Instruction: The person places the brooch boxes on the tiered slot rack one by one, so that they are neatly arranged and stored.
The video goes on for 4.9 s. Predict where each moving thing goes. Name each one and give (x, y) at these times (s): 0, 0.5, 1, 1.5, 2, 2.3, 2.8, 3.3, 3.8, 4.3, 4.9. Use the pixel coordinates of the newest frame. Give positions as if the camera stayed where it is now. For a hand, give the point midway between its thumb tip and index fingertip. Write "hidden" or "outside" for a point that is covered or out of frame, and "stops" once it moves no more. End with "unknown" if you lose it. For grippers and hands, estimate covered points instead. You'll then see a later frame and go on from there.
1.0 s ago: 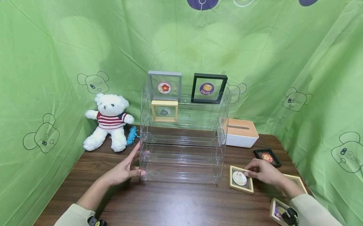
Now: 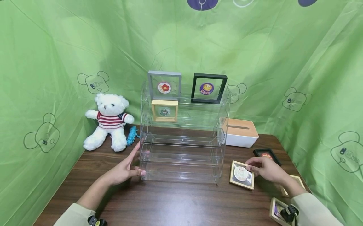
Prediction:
yellow frame box with white brooch: (242, 175) (247, 162) (243, 148) (231, 132) (217, 115) (211, 108) (205, 109) (204, 113) stops
right hand: (247, 169) (254, 155) (255, 141) (244, 126) (231, 112) (223, 104) (212, 105) (211, 107) (210, 106) (216, 105) (238, 114)

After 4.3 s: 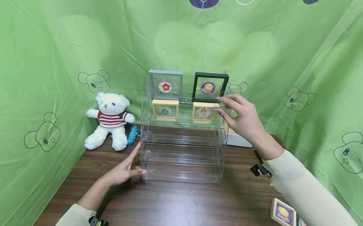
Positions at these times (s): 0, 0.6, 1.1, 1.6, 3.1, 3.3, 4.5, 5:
black frame box with red and gold brooch: (258, 156) (258, 156) (258, 156) (258, 156) (265, 160) (266, 161) (259, 151) (245, 143)
right hand: (217, 105) (240, 114) (258, 131) (271, 141) (268, 155) (269, 155) (267, 144) (254, 135)

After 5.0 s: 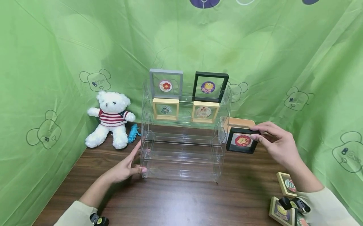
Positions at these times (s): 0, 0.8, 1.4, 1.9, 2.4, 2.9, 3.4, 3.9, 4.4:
black frame box with red and gold brooch: (243, 141) (197, 131) (182, 132) (169, 132) (165, 131) stops
right hand: (253, 134) (205, 125) (188, 127) (176, 127) (171, 126) (170, 125) (169, 124) (192, 123) (225, 120)

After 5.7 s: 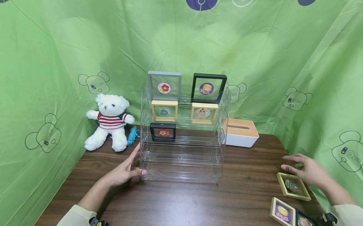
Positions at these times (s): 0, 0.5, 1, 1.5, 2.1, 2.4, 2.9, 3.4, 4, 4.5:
yellow frame box with red and green brooch: (293, 186) (292, 187) (289, 186) (280, 176) (265, 153) (253, 144) (226, 131) (206, 127) (201, 134) (201, 134)
right hand: (283, 164) (291, 177) (291, 178) (287, 170) (277, 148) (268, 141) (241, 129) (215, 125) (208, 130) (210, 129)

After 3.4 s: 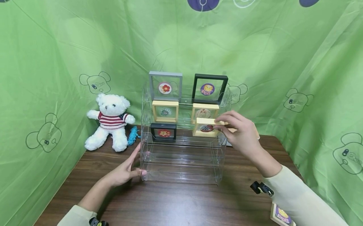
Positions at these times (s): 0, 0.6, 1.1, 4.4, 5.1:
yellow frame box with red and green brooch: (206, 128) (202, 135) stops
small black frame box with pink brooch: hidden hidden hidden (299, 214) (290, 190)
right hand: (216, 125) (209, 131) (211, 130) (302, 209) (293, 184)

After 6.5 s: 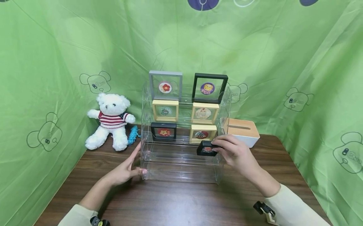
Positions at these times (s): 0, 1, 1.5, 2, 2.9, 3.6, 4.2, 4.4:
small black frame box with pink brooch: (208, 149) (200, 155) stops
small wooden frame box with purple brooch: (278, 212) (278, 212) (278, 212) (278, 212) (278, 213) (274, 202) (253, 176) (243, 167)
right hand: (214, 148) (205, 154) (235, 158) (258, 175) (282, 207) (280, 198) (262, 174) (253, 166)

